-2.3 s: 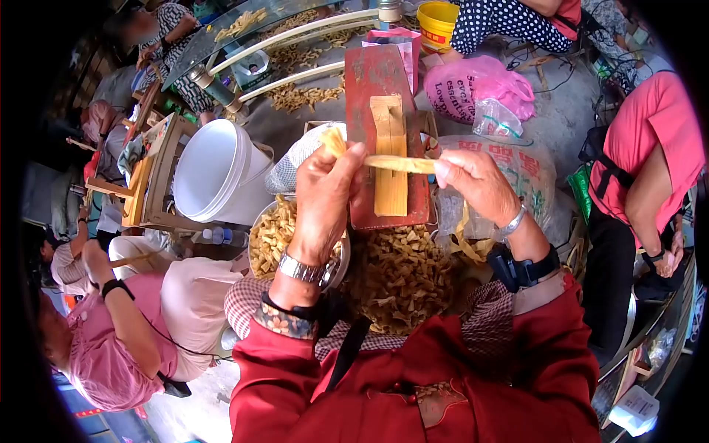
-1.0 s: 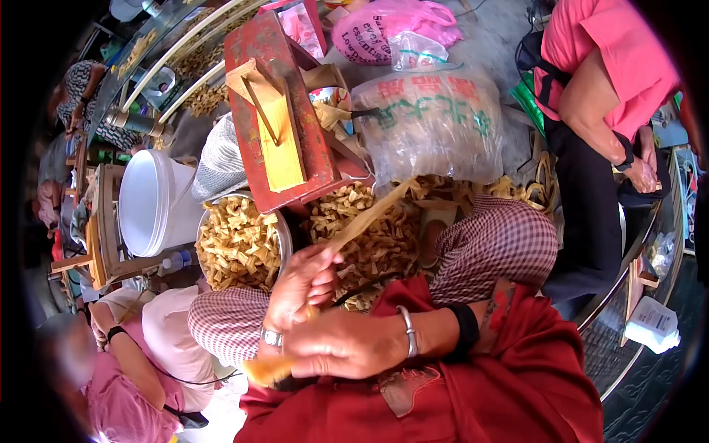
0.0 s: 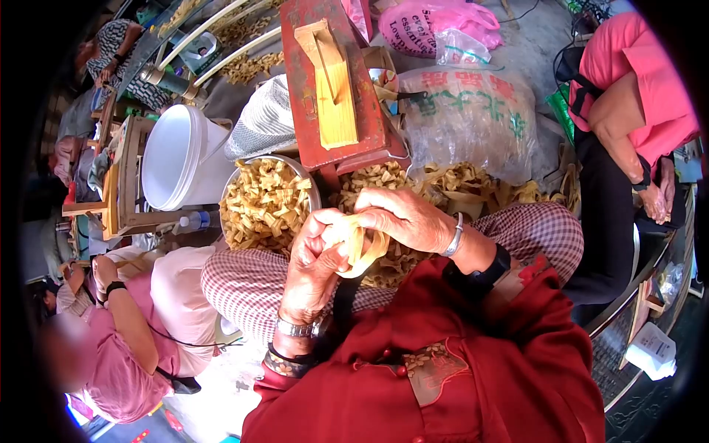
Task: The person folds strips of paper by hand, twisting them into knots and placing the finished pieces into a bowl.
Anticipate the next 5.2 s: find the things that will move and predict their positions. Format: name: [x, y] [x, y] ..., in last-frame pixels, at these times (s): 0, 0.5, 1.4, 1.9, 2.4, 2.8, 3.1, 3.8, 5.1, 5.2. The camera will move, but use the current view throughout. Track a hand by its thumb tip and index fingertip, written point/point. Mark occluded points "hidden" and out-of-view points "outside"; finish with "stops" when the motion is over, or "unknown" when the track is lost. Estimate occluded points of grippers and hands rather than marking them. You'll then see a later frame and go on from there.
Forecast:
long yellowish paper strip: [357, 244] [362, 245] [337, 239] [328, 235] [319, 114] [361, 112] [325, 220] [373, 244] [338, 304] [339, 306]
left hand: [347, 241]/[342, 216] [346, 228]/[358, 205] [290, 220]/[332, 228] [343, 233]/[338, 229] [271, 115]/[274, 121] [297, 98]/[296, 105] [326, 200]/[321, 202] [336, 266]/[347, 271] [323, 316]/[326, 274] [331, 316]/[334, 276]
right hand: [359, 219]/[363, 216] [356, 213]/[357, 195] [376, 214]/[374, 217] [355, 240]/[366, 245] [361, 104]/[386, 117] [383, 113]/[398, 124] [350, 234]/[363, 229] [319, 354]/[323, 346] [345, 300]/[345, 283] [348, 300]/[349, 285]

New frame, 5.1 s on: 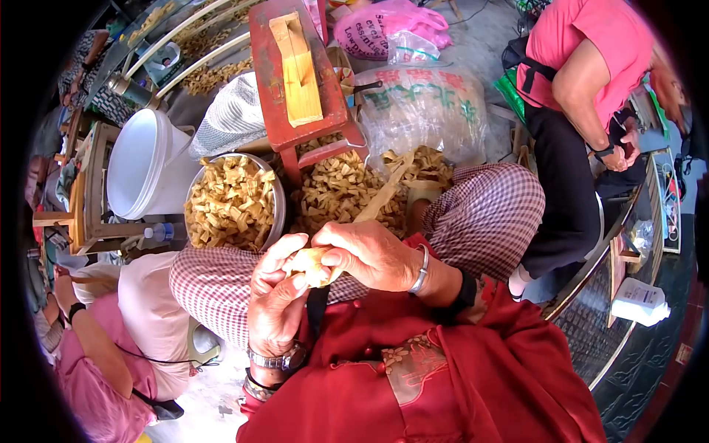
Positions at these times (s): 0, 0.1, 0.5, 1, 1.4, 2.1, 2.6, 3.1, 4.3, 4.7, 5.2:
long yellowish paper strip: [316, 266] [317, 268] [323, 250] [330, 263] [324, 254] [335, 231] [297, 207] [295, 47] [308, 247] [328, 278] [335, 267]
left hand: [302, 278]/[301, 236] [311, 278]/[309, 237] [321, 242]/[335, 222] [308, 233]/[353, 243] [292, 226]/[337, 231] [304, 221]/[317, 222] [258, 200]/[258, 196] [269, 46]/[270, 52] [314, 256]/[319, 256] [329, 265]/[316, 261] [329, 277]/[334, 235]
right hand: [323, 258]/[321, 246] [326, 258]/[325, 248] [333, 240]/[324, 205] [367, 227]/[349, 215] [371, 222]/[352, 212] [367, 239]/[366, 232] [336, 208]/[352, 219] [327, 44]/[340, 48] [312, 234]/[314, 229] [322, 269]/[330, 261] [346, 254]/[340, 255]

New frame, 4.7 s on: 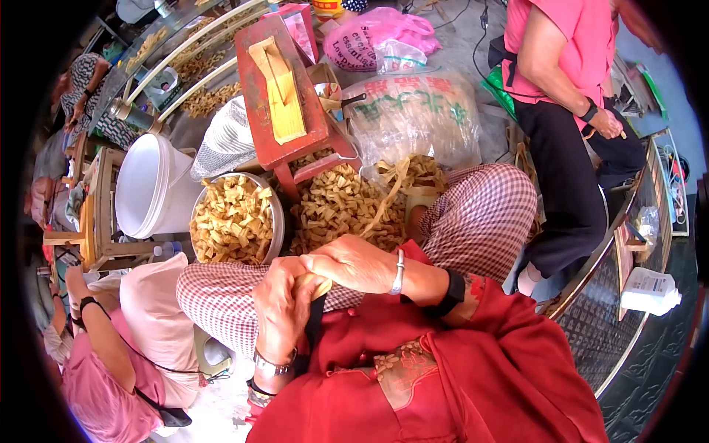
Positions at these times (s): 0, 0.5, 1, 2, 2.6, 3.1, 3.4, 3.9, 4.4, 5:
long yellowish paper strip: [315, 286] [318, 274] [302, 269] [310, 254] [256, 115] [305, 122] [331, 207] [324, 214] [316, 274] [307, 268]
left hand: [315, 273]/[301, 269] [312, 284]/[316, 245] [289, 253]/[324, 240] [310, 245]/[312, 246] [226, 123]/[229, 121] [256, 119]/[255, 130] [302, 218]/[293, 215] [309, 229]/[322, 228] [303, 257]/[300, 253] [299, 266]/[310, 228]
right hand: [310, 277]/[319, 269] [327, 262]/[324, 263] [319, 251]/[319, 232] [337, 263]/[344, 264] [288, 104]/[307, 105] [319, 133]/[331, 137] [280, 285]/[292, 271] [280, 301]/[287, 291] [305, 250]/[311, 257] [311, 237]/[314, 239]

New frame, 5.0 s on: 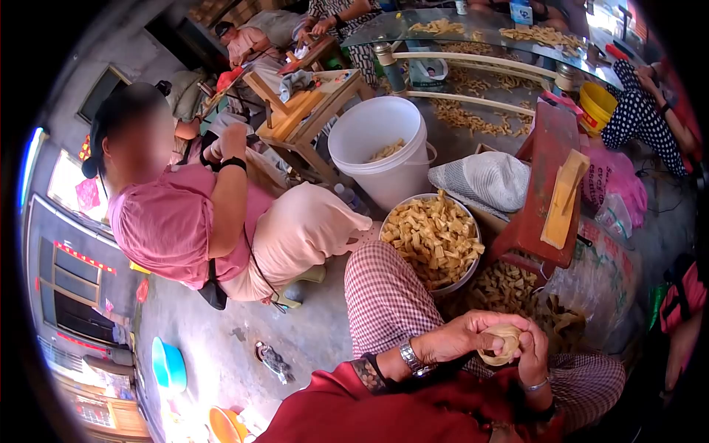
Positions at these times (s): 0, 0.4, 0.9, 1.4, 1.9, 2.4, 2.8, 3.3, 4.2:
long yellowish paper strip: [500, 344] [501, 345] [504, 338] [507, 336] [500, 320] [509, 317] [545, 260] [573, 216] [470, 336]
left hand: [505, 343]/[527, 324] [503, 349]/[525, 330] [517, 329]/[526, 317] [499, 312]/[512, 331] [488, 287]/[503, 311] [509, 301]/[511, 309] [526, 236]/[529, 240] [557, 191]/[558, 193] [521, 306]/[521, 321]
right hand: [524, 331]/[512, 328] [527, 330]/[519, 326] [524, 322]/[521, 305] [571, 320]/[550, 328] [520, 342]/[518, 356] [521, 337]/[523, 345] [574, 286]/[580, 298] [587, 234]/[588, 241] [479, 348]/[483, 340]

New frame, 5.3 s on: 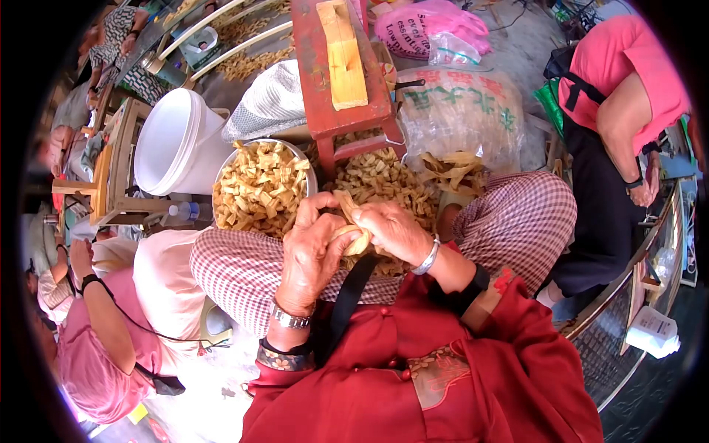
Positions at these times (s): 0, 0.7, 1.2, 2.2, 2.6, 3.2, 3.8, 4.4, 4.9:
long yellowish paper strip: [351, 233] [346, 249] [354, 252] [357, 236] [332, 189] [367, 61] [319, 266] [341, 245] [346, 237]
left hand: [359, 230]/[346, 224] [337, 246]/[345, 214] [348, 229]/[358, 212] [342, 217]/[348, 221] [290, 176]/[292, 183] [312, 56]/[314, 63] [366, 207]/[374, 225] [331, 208]/[343, 208] [333, 207]/[340, 193]
right hand: [357, 211]/[361, 232] [355, 234]/[356, 235] [357, 228]/[355, 215] [375, 242]/[377, 230] [375, 191]/[393, 197] [391, 62]/[397, 62] [338, 261]/[344, 254] [341, 297]/[350, 286] [353, 245]/[348, 244]

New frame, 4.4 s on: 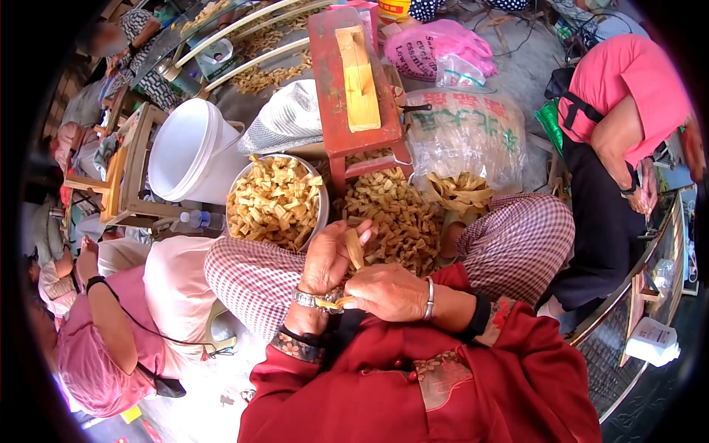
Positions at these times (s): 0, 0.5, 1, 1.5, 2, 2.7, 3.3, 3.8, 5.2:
long yellowish paper strip: [352, 257] [358, 250] [375, 245] [380, 251] [369, 244] [367, 246] [376, 248] [378, 233] [353, 245]
left hand: [343, 223]/[354, 223] [346, 222]/[353, 209] [356, 240]/[368, 222] [371, 242]/[371, 239] [359, 232]/[361, 230] [352, 221]/[364, 224] [358, 243]/[372, 223] [380, 231]/[374, 198] [299, 218]/[335, 226]
right hand: [352, 305]/[360, 295] [365, 256]/[361, 256] [381, 218]/[371, 226] [384, 236]/[385, 254] [376, 244]/[376, 223] [381, 229]/[373, 244] [387, 228]/[377, 240] [391, 216]/[377, 224] [381, 255]/[394, 267]

